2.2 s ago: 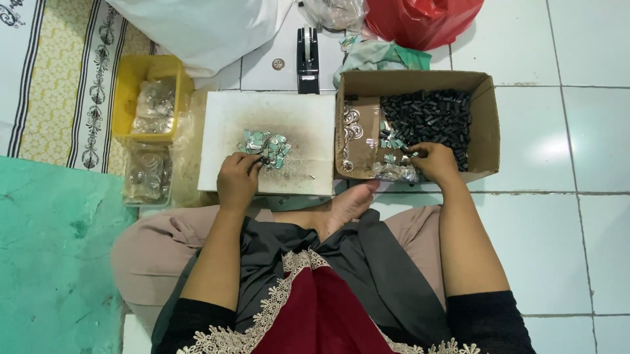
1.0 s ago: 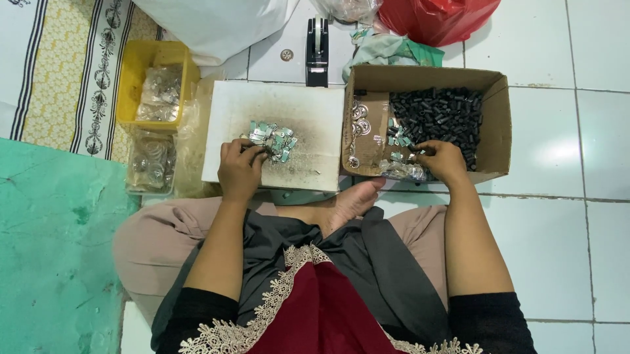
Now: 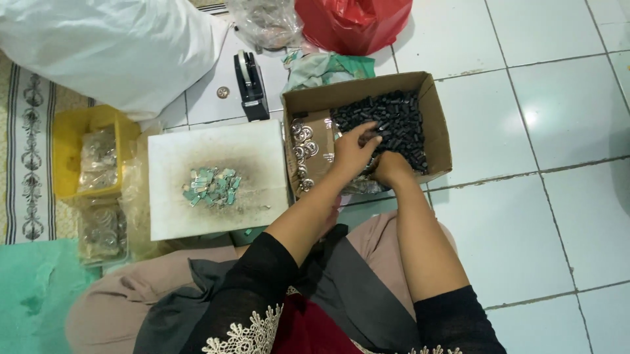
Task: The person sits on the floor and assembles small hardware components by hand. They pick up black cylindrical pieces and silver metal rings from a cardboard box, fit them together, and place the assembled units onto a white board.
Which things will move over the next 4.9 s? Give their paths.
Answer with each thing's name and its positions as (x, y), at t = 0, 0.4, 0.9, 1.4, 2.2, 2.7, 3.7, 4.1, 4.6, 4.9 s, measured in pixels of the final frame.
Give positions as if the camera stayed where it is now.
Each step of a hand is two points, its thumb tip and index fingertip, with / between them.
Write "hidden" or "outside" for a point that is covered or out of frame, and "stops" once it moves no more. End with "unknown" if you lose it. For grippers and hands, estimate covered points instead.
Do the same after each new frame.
handful of green and silver metal pieces: hidden (360, 164) (358, 166) (359, 172) (359, 174) (357, 167) (319, 163) (228, 184) (216, 191) hidden
left hand: (378, 137)/(374, 125) (351, 166)/(355, 153) (352, 173)/(354, 165) (353, 185)/(355, 170) (351, 185)/(352, 182) (351, 169)/(355, 162) (313, 165)/(308, 154) (225, 188)/(218, 178) (196, 193)/(191, 180) (195, 192)/(190, 179)
right hand: (373, 176)/(374, 171) (371, 171)/(367, 161) (376, 167)/(366, 159) (376, 175)/(365, 166) (372, 180)/(370, 178) (365, 172)/(362, 168) (325, 164)/(326, 153) (233, 182)/(237, 171) (242, 177)/(234, 165) (326, 155)/(320, 144)

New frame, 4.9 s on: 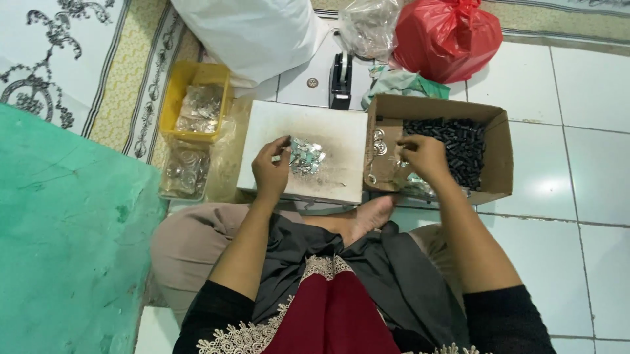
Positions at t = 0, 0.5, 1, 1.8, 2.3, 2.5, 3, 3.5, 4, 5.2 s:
handful of green and silver metal pieces: hidden hidden hidden hidden (425, 179) (421, 176) (417, 174) (419, 172) (417, 174) (299, 145)
left hand: (288, 150)/(288, 138) (405, 181)/(411, 176) (420, 197)/(418, 199) (424, 208)/(434, 194) (411, 194)/(410, 191) (411, 189)/(409, 172) (409, 180)/(409, 172) (413, 179)/(414, 174) (413, 173)/(412, 172) (294, 148)/(294, 141)
right hand: (404, 151)/(400, 141) (416, 188)/(417, 186) (440, 179)/(439, 174) (454, 178)/(451, 168) (447, 179)/(441, 176) (440, 178)/(435, 178) (430, 177)/(427, 176) (430, 181)/(423, 172) (423, 175)/(421, 169) (304, 147)/(301, 140)

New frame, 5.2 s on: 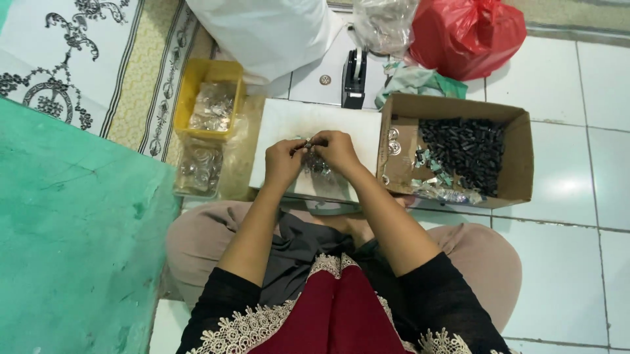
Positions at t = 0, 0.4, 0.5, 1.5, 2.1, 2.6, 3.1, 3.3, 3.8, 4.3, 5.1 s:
handful of green and silver metal pieces: hidden hidden hidden (439, 180) (434, 180) (430, 179) (428, 180) (428, 181) (427, 179) (438, 169) (422, 155)
left hand: (304, 149)/(304, 141) (294, 143)/(294, 131) (299, 143)/(298, 131) (431, 191)/(427, 172) (431, 190)/(426, 172) (427, 187)/(424, 179) (422, 187)/(419, 188) (419, 189)/(416, 190) (421, 186)/(418, 187) (433, 166)/(434, 161) (421, 152)/(417, 145)
right hand: (314, 147)/(311, 140) (359, 145)/(352, 134) (388, 145)/(384, 137) (458, 184)/(451, 173) (448, 181)/(445, 171) (440, 183)/(437, 177) (438, 184)/(435, 184) (439, 183)/(436, 185) (433, 186)/(431, 188) (443, 169)/(444, 164) (425, 150)/(428, 144)

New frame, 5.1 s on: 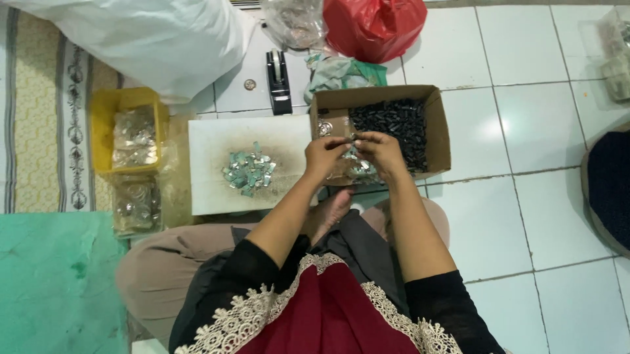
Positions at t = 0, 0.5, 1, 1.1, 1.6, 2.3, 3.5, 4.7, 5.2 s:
handful of green and silver metal pieces: (351, 148) (254, 165) (253, 167) hidden hidden hidden hidden hidden hidden
left hand: (349, 147)/(345, 140) (252, 165)/(246, 159) (229, 167)/(229, 157) (226, 166)/(226, 156) (236, 166)/(235, 161) (303, 150)/(301, 145) (355, 172)/(351, 159) (352, 172)/(353, 162) (352, 173)/(351, 166)
right hand: (353, 144)/(356, 136) (254, 160)/(254, 151) (270, 163)/(261, 153) (291, 155)/(281, 144) (378, 156)/(377, 147) (385, 171)/(387, 168) (372, 160)/(371, 157) (373, 169)/(366, 158) (368, 172)/(366, 163)

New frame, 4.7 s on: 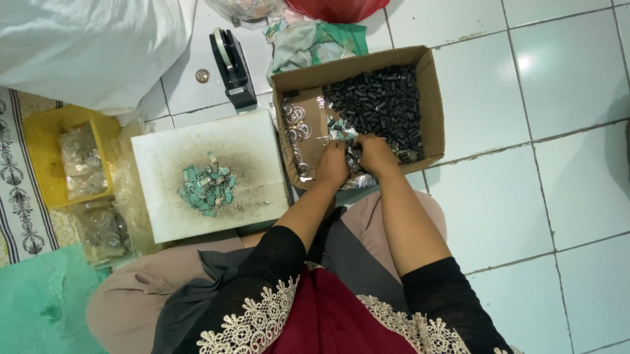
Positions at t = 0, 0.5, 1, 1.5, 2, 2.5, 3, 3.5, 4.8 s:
handful of green and silver metal pieces: (352, 153) (350, 154) (349, 154) (349, 153) (347, 152) (347, 151) (346, 150) (344, 149) (201, 167)
left hand: (342, 163)/(343, 151) (342, 164)/(341, 154) (344, 162)/(343, 157) (341, 155)/(340, 133) (341, 145)/(337, 139) (342, 144)/(340, 141) (349, 150)/(340, 140) (349, 149)/(337, 138) (203, 171)/(192, 162)
right hand: (365, 158)/(358, 144) (360, 163)/(358, 150) (354, 163)/(353, 152) (355, 155)/(355, 149) (354, 149)/(355, 140) (353, 146)/(350, 140) (353, 149)/(350, 138) (348, 139)/(348, 138) (203, 173)/(200, 161)

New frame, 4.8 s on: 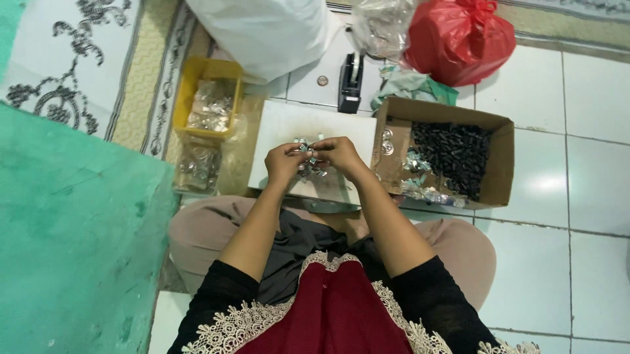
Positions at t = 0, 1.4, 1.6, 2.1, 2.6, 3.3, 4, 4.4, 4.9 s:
left hand: (310, 155)/(300, 145) (342, 167)/(336, 154) (311, 169)/(305, 161) (307, 172)/(300, 166) (302, 170)/(298, 166) (419, 171)/(425, 162) (403, 167)/(407, 163) (403, 165)/(405, 162) (401, 172)/(400, 171)
right hand: (312, 156)/(312, 146) (347, 169)/(348, 165) (395, 149)/(396, 146) (410, 149)/(413, 142) (446, 158)/(449, 153) (466, 150)/(465, 143) (419, 164)/(416, 157) (418, 162)/(420, 153) (418, 170)/(418, 158)

